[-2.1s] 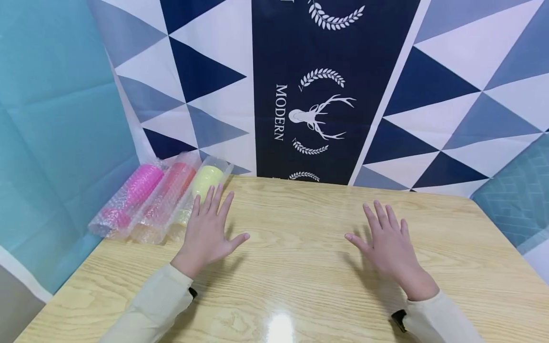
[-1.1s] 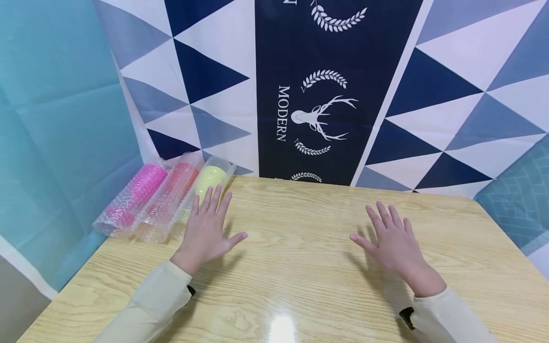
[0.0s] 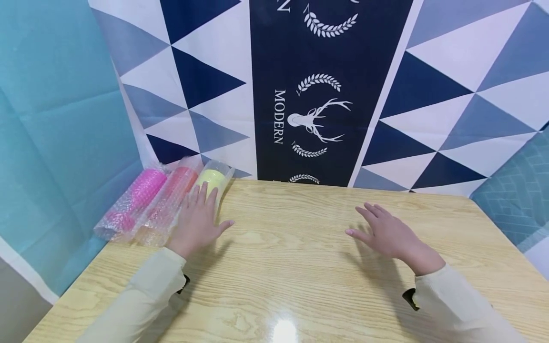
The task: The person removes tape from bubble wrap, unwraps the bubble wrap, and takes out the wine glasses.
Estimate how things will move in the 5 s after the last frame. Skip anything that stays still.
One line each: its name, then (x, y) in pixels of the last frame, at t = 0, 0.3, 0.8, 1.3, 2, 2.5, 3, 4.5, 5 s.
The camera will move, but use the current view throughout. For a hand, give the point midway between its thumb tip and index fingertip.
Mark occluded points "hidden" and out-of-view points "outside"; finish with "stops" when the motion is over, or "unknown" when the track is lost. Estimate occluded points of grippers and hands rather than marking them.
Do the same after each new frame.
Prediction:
yellow plastic wine glass: (209, 183) (209, 183) (205, 192) (208, 193) (213, 194) (228, 201) (248, 207) (277, 214) (284, 219)
clear bubble wrap sheet: (208, 188) (208, 188) (204, 201) (207, 201) (214, 203) (228, 212) (248, 220) (279, 229) (285, 232)
left hand: (232, 204) (220, 197) (207, 193) (208, 195) (216, 202) (230, 209) (249, 214) (279, 223) (287, 227)
right hand: (360, 220) (358, 222) (358, 223) (358, 217) (346, 208) (340, 206) (331, 199) (310, 196) (301, 200)

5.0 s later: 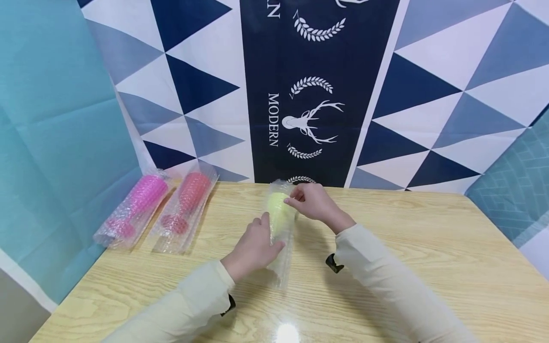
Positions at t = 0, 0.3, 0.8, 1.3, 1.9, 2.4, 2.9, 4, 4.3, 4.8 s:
yellow plastic wine glass: (277, 220) (279, 222) (279, 222) (276, 224) (277, 224) (284, 227) stops
clear bubble wrap sheet: (276, 233) (278, 236) (277, 237) (274, 240) (276, 239) (283, 242) (287, 243) stops
left hand: (284, 227) (287, 229) (285, 227) (275, 230) (279, 239) (286, 245) (288, 245) stops
right hand: (296, 201) (295, 203) (296, 205) (296, 207) (304, 205) (307, 209) stops

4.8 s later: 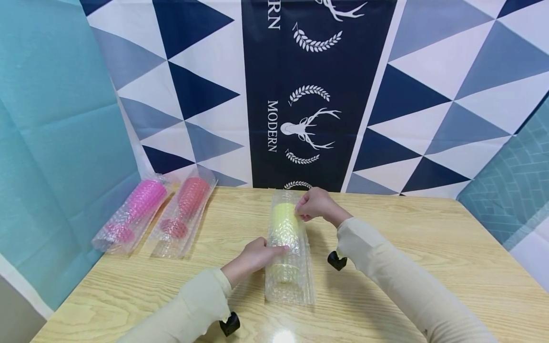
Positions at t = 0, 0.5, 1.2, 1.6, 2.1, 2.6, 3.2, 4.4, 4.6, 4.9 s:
yellow plastic wine glass: (285, 232) (285, 233) (286, 232) (286, 232) (283, 233) (280, 233) (283, 234) (288, 235) (291, 235) (298, 235)
clear bubble wrap sheet: (288, 247) (289, 247) (286, 248) (285, 248) (283, 248) (277, 248) (284, 248) (288, 250) (291, 251) (299, 251)
left hand: (289, 250) (288, 251) (289, 242) (289, 241) (285, 244) (277, 241) (290, 244) (293, 250) (297, 249) (301, 246)
right hand: (307, 214) (308, 214) (307, 213) (307, 214) (306, 213) (302, 213) (302, 212) (307, 211) (313, 211) (321, 212)

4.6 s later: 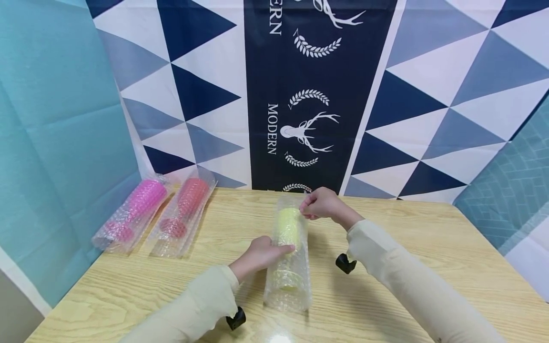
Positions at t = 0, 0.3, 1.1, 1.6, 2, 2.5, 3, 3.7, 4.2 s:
yellow plastic wine glass: (289, 236) (296, 236) (296, 234) (295, 233) (300, 234) (302, 234) stops
clear bubble wrap sheet: (289, 252) (296, 252) (302, 250) (308, 250) (314, 251) stops
right hand: (311, 213) (319, 213) (323, 204) (350, 208) (362, 214) (361, 216) (343, 228) (339, 264) (343, 270)

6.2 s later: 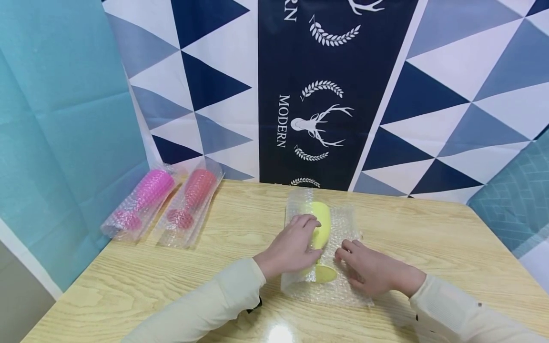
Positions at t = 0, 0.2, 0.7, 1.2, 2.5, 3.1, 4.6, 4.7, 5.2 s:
clear bubble wrap sheet: (324, 250) (324, 250) (318, 250) (315, 250) (305, 251) stops
left hand: (329, 237) (328, 242) (308, 248) (294, 261) (271, 263) stops
right hand: (353, 271) (353, 271) (352, 272) (354, 271) (354, 272) (354, 272) (353, 267) (352, 265) (350, 245)

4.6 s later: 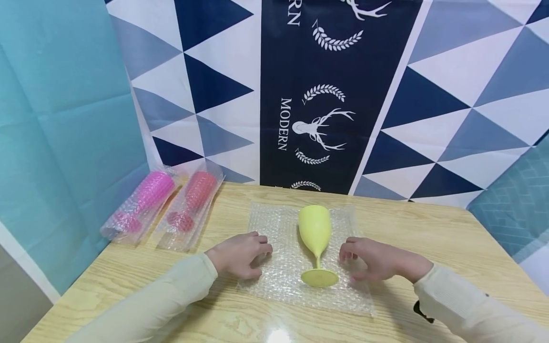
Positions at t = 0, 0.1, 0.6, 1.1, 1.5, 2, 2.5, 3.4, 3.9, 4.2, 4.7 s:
right hand: (354, 271) (353, 268) (352, 248) (347, 232) (338, 221) (334, 218) (322, 216) (316, 216) (316, 215) (316, 213) (322, 210)

